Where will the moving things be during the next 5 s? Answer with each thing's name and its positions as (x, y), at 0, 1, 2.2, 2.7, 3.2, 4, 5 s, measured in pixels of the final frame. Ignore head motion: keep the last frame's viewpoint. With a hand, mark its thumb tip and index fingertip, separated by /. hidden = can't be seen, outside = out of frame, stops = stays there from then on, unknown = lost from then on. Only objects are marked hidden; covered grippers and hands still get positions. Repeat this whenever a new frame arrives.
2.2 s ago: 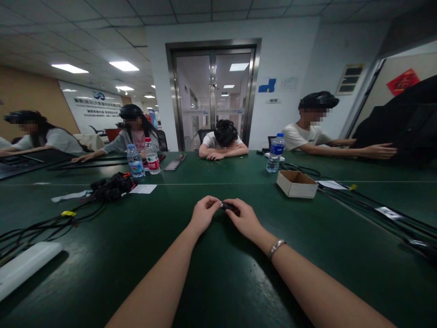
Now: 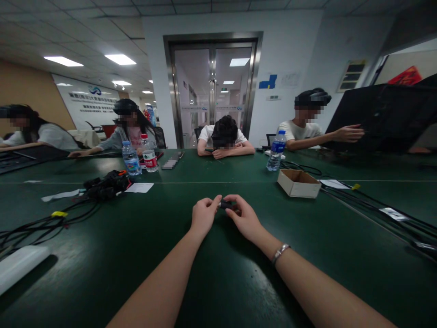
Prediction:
small black adapter with silver connector: (225, 204) (225, 208) hidden hidden hidden (23, 281) (23, 281)
small black adapter with silver connector: (421, 250) (421, 250) hidden hidden hidden (229, 217) (233, 214)
left hand: (220, 197)/(217, 210) (218, 196)/(220, 197) unknown
right hand: (227, 211)/(224, 201) (224, 212)/(227, 201) (391, 239)/(395, 238) (396, 235)/(392, 234) (274, 223)/(268, 222) (234, 225)/(227, 216) (233, 215)/(226, 207)

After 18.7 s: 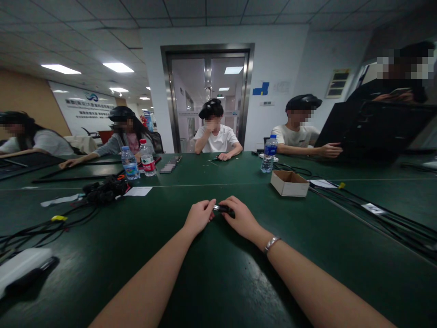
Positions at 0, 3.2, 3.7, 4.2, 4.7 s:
small black adapter with silver connector: (33, 276) hidden hidden (210, 194) (211, 194)
small black adapter with silver connector: (222, 209) hidden hidden (352, 216) (352, 216)
left hand: (216, 200)/(214, 212) (166, 227)/(172, 220) (207, 217)/(209, 213) (213, 189)/(217, 188) (213, 188)/(217, 190)

